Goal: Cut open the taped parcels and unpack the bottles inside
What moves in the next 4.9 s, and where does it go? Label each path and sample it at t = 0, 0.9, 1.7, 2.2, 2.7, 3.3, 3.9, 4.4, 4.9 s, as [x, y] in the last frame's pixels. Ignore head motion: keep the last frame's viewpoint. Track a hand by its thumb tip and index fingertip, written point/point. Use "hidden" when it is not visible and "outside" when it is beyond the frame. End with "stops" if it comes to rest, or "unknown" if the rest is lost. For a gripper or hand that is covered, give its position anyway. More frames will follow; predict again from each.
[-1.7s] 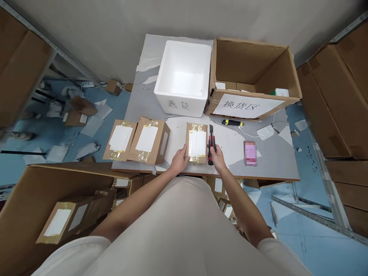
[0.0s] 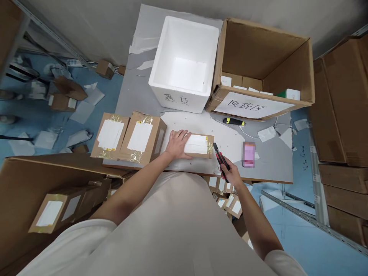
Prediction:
red and black utility knife: [221, 160] [239, 167] [218, 148] [218, 156] [219, 148] [189, 148] [227, 158] [226, 162] [226, 166]
left hand: [192, 159]/[192, 133] [193, 157]/[190, 133] [175, 147]/[175, 148] [179, 160]/[175, 150] [179, 150]/[175, 143] [187, 161]/[190, 158] [186, 160]/[190, 158] [192, 162]/[190, 138] [192, 162]/[191, 137]
right hand: [222, 164]/[221, 156] [235, 170]/[233, 167] [217, 150]/[216, 149] [217, 156]/[215, 155] [219, 152]/[218, 149] [195, 152]/[192, 148] [237, 162]/[233, 159] [225, 166]/[226, 155] [226, 173]/[224, 161]

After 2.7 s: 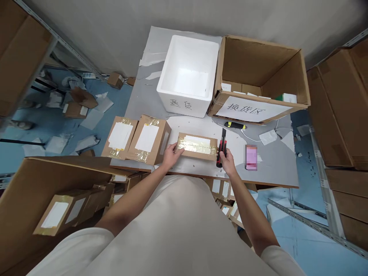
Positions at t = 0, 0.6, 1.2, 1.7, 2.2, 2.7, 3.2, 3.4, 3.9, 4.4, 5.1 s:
red and black utility knife: [222, 149] [185, 146] [226, 155] [230, 160] [228, 164] [232, 166] [218, 147] [223, 159] [230, 150] [226, 159] [225, 159]
left hand: [183, 151]/[179, 144] [191, 162]/[194, 158] [190, 160]/[193, 158] [195, 163]/[194, 139] [196, 162]/[194, 139] [200, 156]/[189, 134] [193, 159]/[189, 148] [198, 145]/[193, 131] [188, 147]/[177, 136] [198, 161]/[198, 136] [199, 160]/[197, 136]
right hand: [222, 152]/[220, 150] [198, 152]/[195, 149] [239, 162]/[235, 160] [228, 166]/[228, 156] [229, 173]/[227, 162] [231, 170]/[230, 164] [215, 146]/[214, 146] [217, 159]/[217, 159] [225, 151]/[224, 150] [223, 166]/[224, 158] [224, 170]/[224, 159]

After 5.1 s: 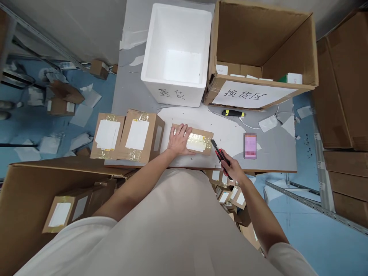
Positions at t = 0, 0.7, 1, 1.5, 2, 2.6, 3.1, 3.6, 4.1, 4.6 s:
red and black utility knife: [221, 157] [233, 159] [221, 145] [209, 163] stops
green and white product box: hidden hidden hidden hidden [188, 136] [188, 136] [188, 136] [188, 136] [190, 135] [182, 128]
left hand: [196, 154]/[192, 128] [197, 152]/[190, 127] [188, 152]/[189, 141] [184, 150]/[188, 144] [182, 148]/[181, 132] [168, 143]/[175, 128] [188, 146]/[186, 147] [183, 153]/[170, 130] [182, 152]/[168, 129] [181, 152]/[174, 144]
right hand: [221, 162]/[222, 150] [232, 162]/[236, 152] [219, 151]/[222, 142] [198, 138]/[197, 127] [200, 127]/[194, 123] [201, 155]/[195, 151] [199, 143]/[198, 145] [208, 147]/[207, 135] [180, 143]/[174, 133] [191, 136]/[188, 125]

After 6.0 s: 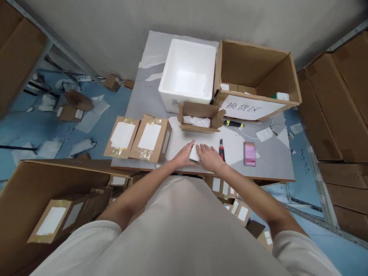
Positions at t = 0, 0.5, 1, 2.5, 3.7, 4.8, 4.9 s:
green and white product box: [196, 153] [197, 155] [195, 158] [199, 159] stops
cream bottle with metal lid: hidden hidden hidden [206, 144] [203, 129] [203, 132] [202, 133]
left hand: [198, 168]/[195, 141] [195, 169]/[193, 142] [195, 172]/[199, 150] [195, 172]/[193, 146] [190, 152]/[195, 141] [182, 147]/[194, 146] [179, 146]/[197, 149]
right hand: [199, 161]/[195, 148] [203, 145]/[204, 135] [204, 166]/[196, 165] [216, 143]/[216, 126] [224, 108]/[219, 99] [228, 110]/[222, 105] [223, 114]/[220, 106]

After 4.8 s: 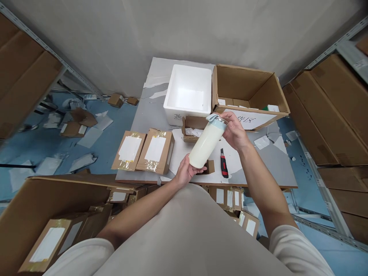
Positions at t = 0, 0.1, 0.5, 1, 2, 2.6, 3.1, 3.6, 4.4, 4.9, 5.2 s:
small taped cardboard parcel: [193, 129] [193, 129] [193, 129] [193, 129] [193, 129] [193, 129] [193, 129] [203, 128] [204, 116] [207, 116] [206, 121]
green and white product box: [206, 168] [206, 168] [206, 168] [198, 167] [201, 165] [200, 164] [200, 165] [201, 164] [221, 121] [230, 101] [230, 101]
cream bottle with metal lid: [207, 142] [206, 143] [208, 145] [207, 163] [200, 167] hidden hidden hidden hidden hidden hidden
left hand: [188, 156]/[198, 155] [185, 156]/[201, 158] [188, 163]/[198, 162] [203, 177]/[200, 155] [200, 175]/[196, 160] [199, 174]/[194, 158] [199, 176]/[195, 154] [186, 142]/[190, 135] [182, 142]/[188, 144] [183, 142]/[188, 137] [188, 145]/[181, 135]
right hand: [227, 123]/[222, 119] [223, 127]/[220, 119] [219, 127]/[222, 123] [207, 166]/[213, 155] [211, 171]/[211, 161] [207, 157]/[202, 150] [201, 179]/[197, 167] [202, 173]/[199, 165] unknown

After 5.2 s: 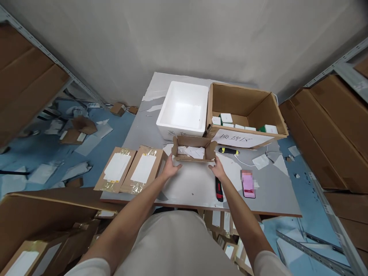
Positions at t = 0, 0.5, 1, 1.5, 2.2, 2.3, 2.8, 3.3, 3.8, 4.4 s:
small taped cardboard parcel: [194, 150] [191, 177] [213, 186] outside hidden hidden hidden hidden hidden hidden
taped cardboard parcel with white labels: [144, 170] [144, 170] [144, 170] [144, 170] [144, 170] [144, 170] [157, 176] [186, 180] stops
left hand: [181, 166]/[174, 154] [178, 188]/[173, 175] [191, 195]/[187, 176] [230, 257]/[247, 242] [168, 200]/[167, 197] [149, 201]/[151, 205] [148, 193]/[146, 188] [169, 192]/[167, 176] [166, 188]/[168, 181] [161, 184]/[165, 178]
right hand: [210, 165]/[213, 156] [206, 194]/[210, 183] [213, 221]/[223, 211] outside [204, 190]/[206, 183] [185, 176]/[188, 167] [175, 168]/[176, 162] [199, 202]/[207, 189] [203, 194]/[203, 191] [206, 191]/[206, 184]

